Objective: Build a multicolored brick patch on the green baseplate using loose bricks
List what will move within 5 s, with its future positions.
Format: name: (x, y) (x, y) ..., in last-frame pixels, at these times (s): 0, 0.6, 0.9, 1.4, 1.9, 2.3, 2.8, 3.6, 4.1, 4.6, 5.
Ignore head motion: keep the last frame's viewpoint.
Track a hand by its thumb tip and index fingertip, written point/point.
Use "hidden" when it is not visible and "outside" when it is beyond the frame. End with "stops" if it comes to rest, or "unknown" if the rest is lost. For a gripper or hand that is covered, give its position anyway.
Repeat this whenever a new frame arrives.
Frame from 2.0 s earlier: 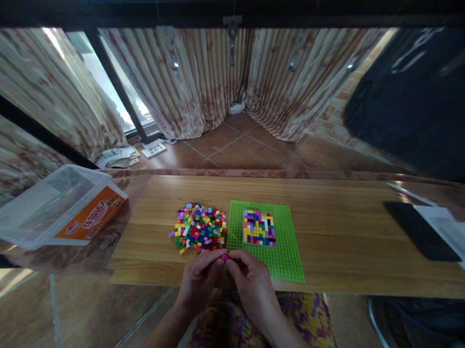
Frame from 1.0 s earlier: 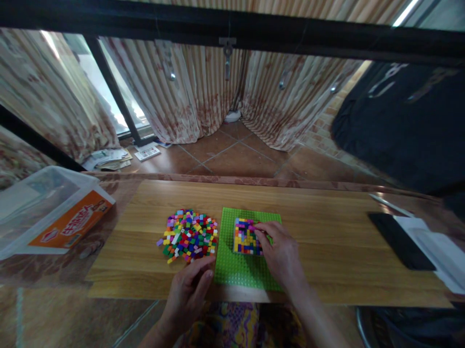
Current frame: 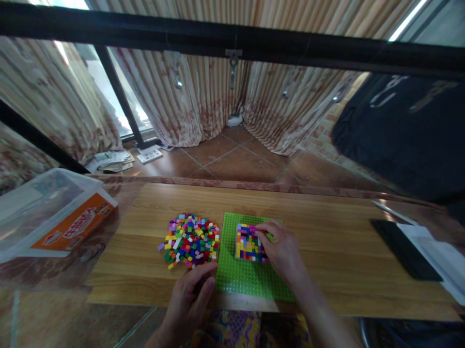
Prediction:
small red brick: hidden hidden hidden hidden hidden hidden hidden (207, 254) (240, 239) (257, 226) hidden
left hand: (212, 279)/(218, 268) (213, 280)/(218, 268) (212, 280)/(218, 269) (212, 280)/(219, 269) (213, 280)/(219, 269) (214, 281)/(220, 269) (217, 292)/(223, 286) (214, 298)/(218, 302) (216, 294)/(223, 294) stops
right hand: (257, 231)/(253, 232) (253, 222)/(248, 225) (252, 224)/(247, 228) (253, 223)/(246, 229) (259, 220)/(248, 226) (256, 226)/(248, 227) (259, 236)/(255, 229) (208, 254)/(205, 258) (243, 243)/(238, 241) (261, 226)/(252, 226) (259, 226)/(250, 227)

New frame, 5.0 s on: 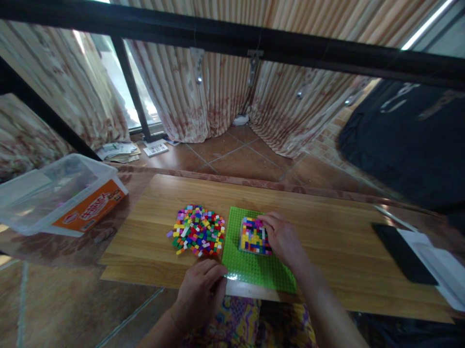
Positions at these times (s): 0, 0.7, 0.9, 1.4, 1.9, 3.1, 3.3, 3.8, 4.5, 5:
small dark brick: hidden hidden hidden hidden hidden (262, 229) (255, 223) (253, 223) (253, 224) hidden
right hand: (264, 221)/(255, 221) (264, 218)/(258, 213) (263, 218)/(259, 213) (262, 218)/(260, 213) (248, 225)/(242, 220) (265, 232)/(261, 230) (261, 227)/(257, 225) (254, 226)/(253, 224) (254, 227)/(255, 223) (255, 220)/(254, 217)

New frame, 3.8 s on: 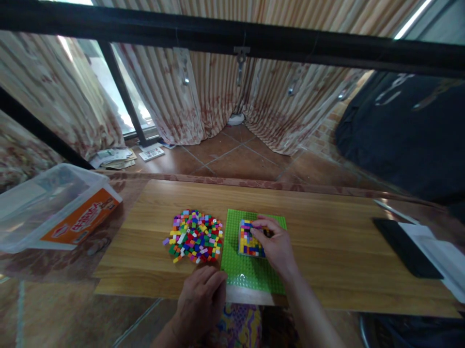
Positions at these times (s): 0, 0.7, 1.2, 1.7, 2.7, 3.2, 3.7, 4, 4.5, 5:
small dark green brick: hidden hidden hidden hidden (209, 234) (257, 230) (254, 229) (254, 228) hidden hidden
right hand: (252, 228)/(252, 226) (252, 230)/(253, 226) (253, 223)/(252, 219) (252, 224)/(252, 221) (211, 236)/(209, 238) (259, 233)/(255, 231) (258, 230)/(252, 228) (259, 231)/(253, 228) (257, 223)/(258, 217) (254, 223)/(252, 222)

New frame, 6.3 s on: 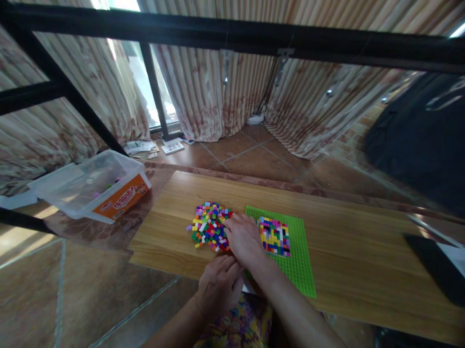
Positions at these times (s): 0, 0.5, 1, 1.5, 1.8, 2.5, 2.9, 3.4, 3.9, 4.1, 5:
dark green brick: hidden (228, 226) (282, 230) (277, 228) (275, 227) hidden hidden hidden hidden hidden hidden
right hand: (226, 230)/(224, 229) (230, 228)/(225, 228) (285, 234)/(277, 228) (283, 232)/(274, 224) (281, 230)/(273, 224) (287, 227)/(284, 223) (279, 221)/(277, 219) (277, 222)/(275, 221) (263, 232)/(259, 230) (235, 240)/(231, 240) (268, 235)/(263, 232)

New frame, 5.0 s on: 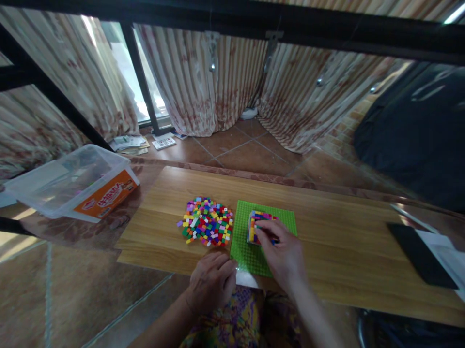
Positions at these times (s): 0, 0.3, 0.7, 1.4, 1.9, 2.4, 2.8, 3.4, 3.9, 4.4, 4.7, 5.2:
green brick: (256, 227) (272, 223) (263, 221) hidden hidden hidden hidden hidden hidden hidden hidden hidden
dark purple brick: hidden hidden hidden hidden hidden hidden hidden hidden (233, 217) (275, 219) (273, 219) (271, 221)
right hand: (258, 229)/(254, 226) (275, 227)/(268, 222) (266, 225)/(261, 223) (274, 219)/(272, 219) (264, 216)/(266, 211) (266, 216)/(267, 210) (244, 222)/(239, 219) (214, 224)/(211, 224) (237, 219)/(231, 218) (280, 222)/(272, 219) (276, 223)/(270, 219) (275, 223)/(269, 221)

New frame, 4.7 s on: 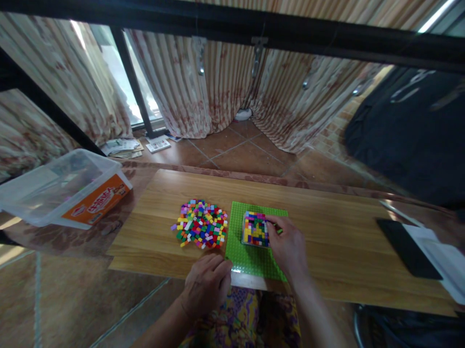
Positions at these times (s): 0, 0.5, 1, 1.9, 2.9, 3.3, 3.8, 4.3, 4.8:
left hand: (226, 270)/(231, 272) (226, 269)/(231, 272) (227, 270)/(232, 272) (227, 270)/(231, 272) (226, 268)/(231, 274) (181, 258)/(185, 254) (188, 245)/(189, 242) (189, 239)/(193, 237) (206, 226)/(212, 226)
right hand: (269, 223)/(263, 220) (268, 224)/(263, 221) (269, 220)/(266, 218) (265, 216)/(261, 216) (292, 223)/(285, 222) (317, 238)/(313, 236) stops

